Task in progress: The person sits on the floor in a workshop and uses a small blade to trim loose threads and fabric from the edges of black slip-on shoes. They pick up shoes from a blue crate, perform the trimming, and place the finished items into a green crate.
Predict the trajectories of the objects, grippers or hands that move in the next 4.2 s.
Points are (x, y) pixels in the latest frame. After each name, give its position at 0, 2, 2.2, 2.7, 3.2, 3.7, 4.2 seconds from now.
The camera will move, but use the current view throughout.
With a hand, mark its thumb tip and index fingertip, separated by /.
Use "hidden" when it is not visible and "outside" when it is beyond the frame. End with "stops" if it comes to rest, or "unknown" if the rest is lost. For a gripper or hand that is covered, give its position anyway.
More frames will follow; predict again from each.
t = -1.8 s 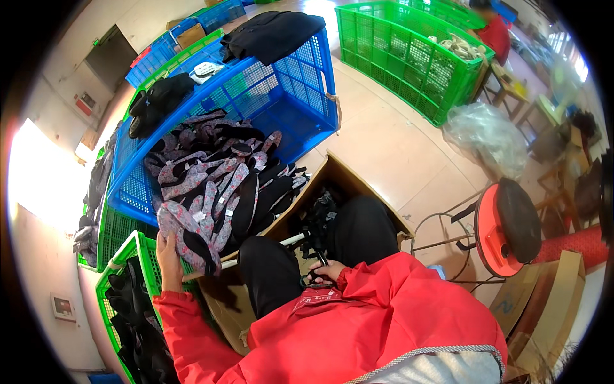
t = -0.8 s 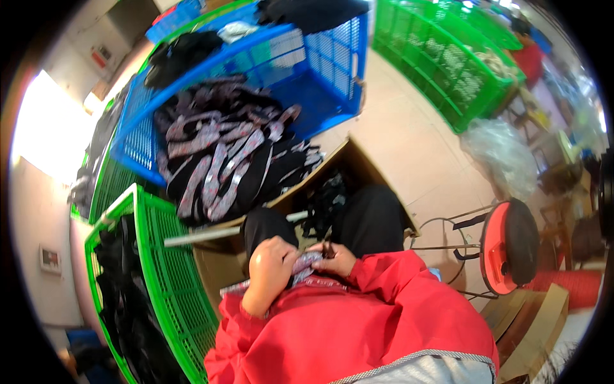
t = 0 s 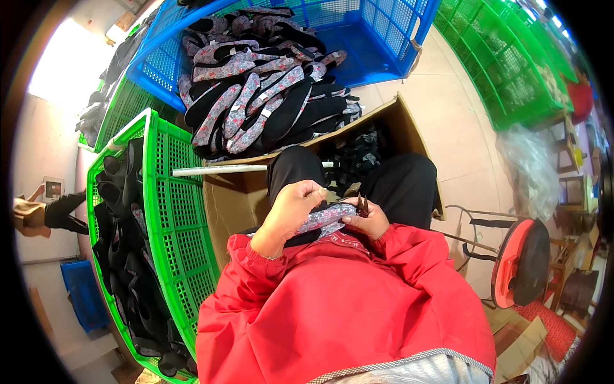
floral and black fabric shoe upper: (309, 223) (317, 227) stops
small black thread snips: (363, 205) (362, 187) (363, 186) (365, 185) (372, 187) (358, 201) (348, 204)
left hand: (323, 191)/(322, 199) (330, 198)/(331, 193) (329, 203)/(330, 199) (337, 209)/(333, 208) (329, 201)/(326, 201) stops
right hand: (344, 217)/(341, 203) (346, 195)/(348, 198) (346, 193)/(345, 196) (348, 190)/(343, 193) (382, 176)/(368, 174) (355, 206)/(359, 199) (349, 207)/(354, 204)

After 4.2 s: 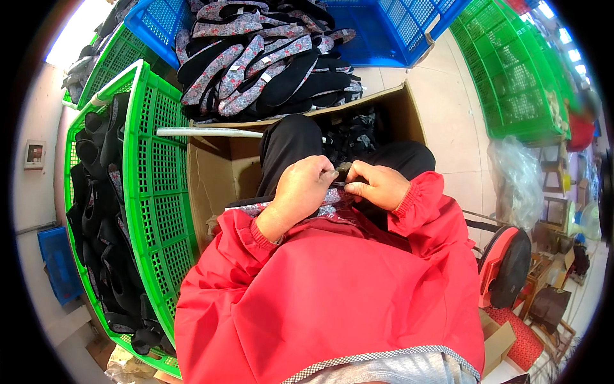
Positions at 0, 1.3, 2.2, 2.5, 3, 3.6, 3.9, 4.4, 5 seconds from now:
floral and black fabric shoe upper: (313, 205) (317, 206) (320, 203) (321, 205) (325, 206) (328, 205) (328, 207) (329, 206) (310, 201)
small black thread snips: (347, 183) (347, 187) (353, 179) (365, 191) (358, 192) (352, 190) (349, 190) (348, 191) (359, 188)
left hand: (332, 173)/(327, 174) (326, 174)/(329, 170) (325, 174)/(325, 170) (323, 181)/(325, 176) (340, 189)/(337, 187) (338, 184)/(334, 185) (339, 184)/(335, 185) (338, 184)/(335, 184) (323, 154)/(328, 143)
right hand: (349, 187)/(354, 184) (351, 192)/(356, 189) (353, 180)/(353, 183) (356, 202)/(351, 188) (345, 204)/(344, 194) (360, 194)/(355, 188) (353, 198)/(350, 188) (351, 197)/(349, 189) (343, 204)/(344, 189)

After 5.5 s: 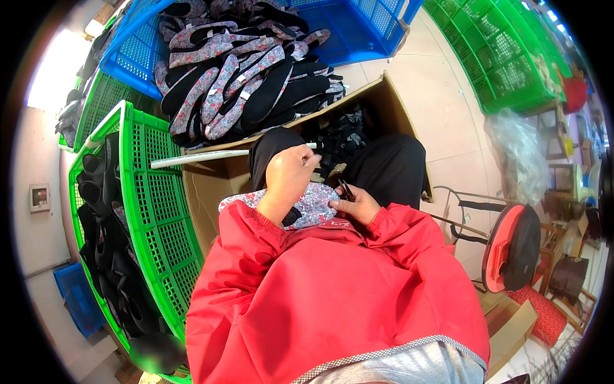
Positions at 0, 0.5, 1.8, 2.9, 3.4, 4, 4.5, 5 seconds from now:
floral and black fabric shoe upper: (293, 208) (282, 201) (289, 198) (290, 199) (289, 199) (291, 198) (295, 201) (287, 184)
small black thread snips: (346, 191) (346, 179) (321, 172) (309, 179) (307, 178) (317, 172) (338, 164) (343, 170)
left hand: (313, 159)/(310, 159) (263, 194)/(263, 176) (284, 203)/(273, 187) (286, 202)/(273, 187) (286, 202)/(273, 187) (286, 202)/(273, 188) (288, 207)/(279, 190) (267, 207)/(259, 181)
right hand: (331, 202)/(334, 198) (332, 187)/(327, 179) (318, 181)/(323, 166) (308, 185)/(311, 173) (307, 184)/(312, 174) (316, 177)/(319, 170) (330, 166)/(331, 162) (333, 168)/(329, 179)

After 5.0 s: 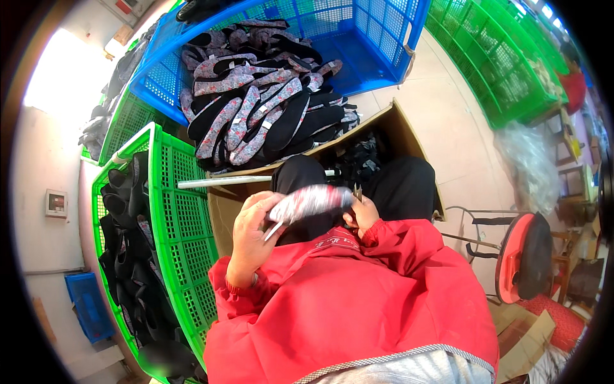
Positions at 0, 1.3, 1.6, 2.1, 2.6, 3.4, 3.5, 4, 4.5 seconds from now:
floral and black fabric shoe upper: (307, 205) (299, 237) (302, 236) (305, 239) (305, 234) (306, 237) stops
small black thread snips: (358, 193) (343, 202) (345, 202) (345, 203) (354, 198) (342, 199) stops
left hand: (289, 224)/(282, 200) (303, 215)/(308, 206) (321, 212)/(322, 198) (330, 205)/(326, 199) (332, 192)/(329, 195) (339, 188)/(337, 192) stops
right hand: (349, 191)/(345, 202) (330, 209)/(331, 206) (331, 209)/(330, 203) (331, 208)/(330, 200) (360, 197)/(353, 198) (342, 199)/(346, 204) stops

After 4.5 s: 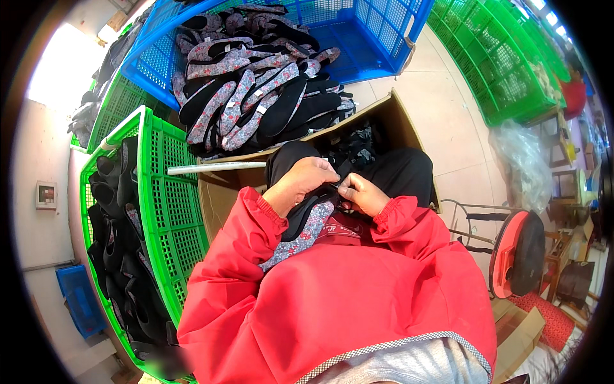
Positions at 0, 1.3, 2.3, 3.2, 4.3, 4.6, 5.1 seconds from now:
floral and black fabric shoe upper: (301, 228) (302, 238) (344, 193) (344, 170) (318, 258) (285, 280) (286, 272)
small black thread snips: (339, 187) (344, 179) hidden hidden (327, 193) (321, 214) (328, 212)
left hand: (336, 177)/(335, 180) (238, 278)/(236, 274) (375, 349)/(374, 357) (405, 344)/(408, 344) (341, 351)/(342, 349) (227, 326)/(224, 319) (302, 241)/(299, 230)
right hand: (339, 189)/(342, 191) (338, 184)/(338, 185) (357, 163)/(353, 169) (348, 151)/(345, 156) (328, 202)/(327, 203) (316, 220)/(313, 221) (316, 218)/(313, 223)

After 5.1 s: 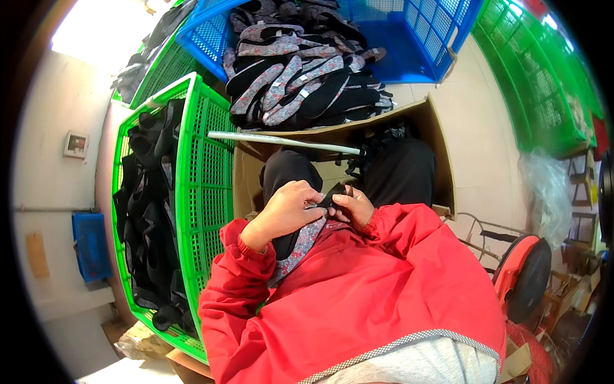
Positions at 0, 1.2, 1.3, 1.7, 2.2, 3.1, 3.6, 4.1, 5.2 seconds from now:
floral and black fabric shoe upper: (299, 238) (308, 214) (308, 214) (309, 215) (308, 216) (309, 217) (310, 218) (310, 213) (303, 209)
small black thread snips: (348, 192) (338, 194) (338, 193) (334, 190) (333, 188) (337, 189) (337, 189) (341, 187) (332, 183)
left hand: (320, 212)/(319, 202) (332, 178)/(324, 185) (332, 179)/(325, 186) (334, 178)/(328, 185) (334, 177)/(329, 184) (333, 177)/(331, 184) (334, 175)/(330, 183) (322, 170)/(321, 173) (307, 186)/(311, 178)
right hand: (337, 195)/(333, 199) (343, 195)/(341, 198) (341, 194)/(340, 197) (338, 192)/(338, 195) (339, 188)/(340, 193) (340, 189)/(342, 193) (341, 188)/(343, 191) (349, 187)/(343, 191) (338, 182)/(330, 183)

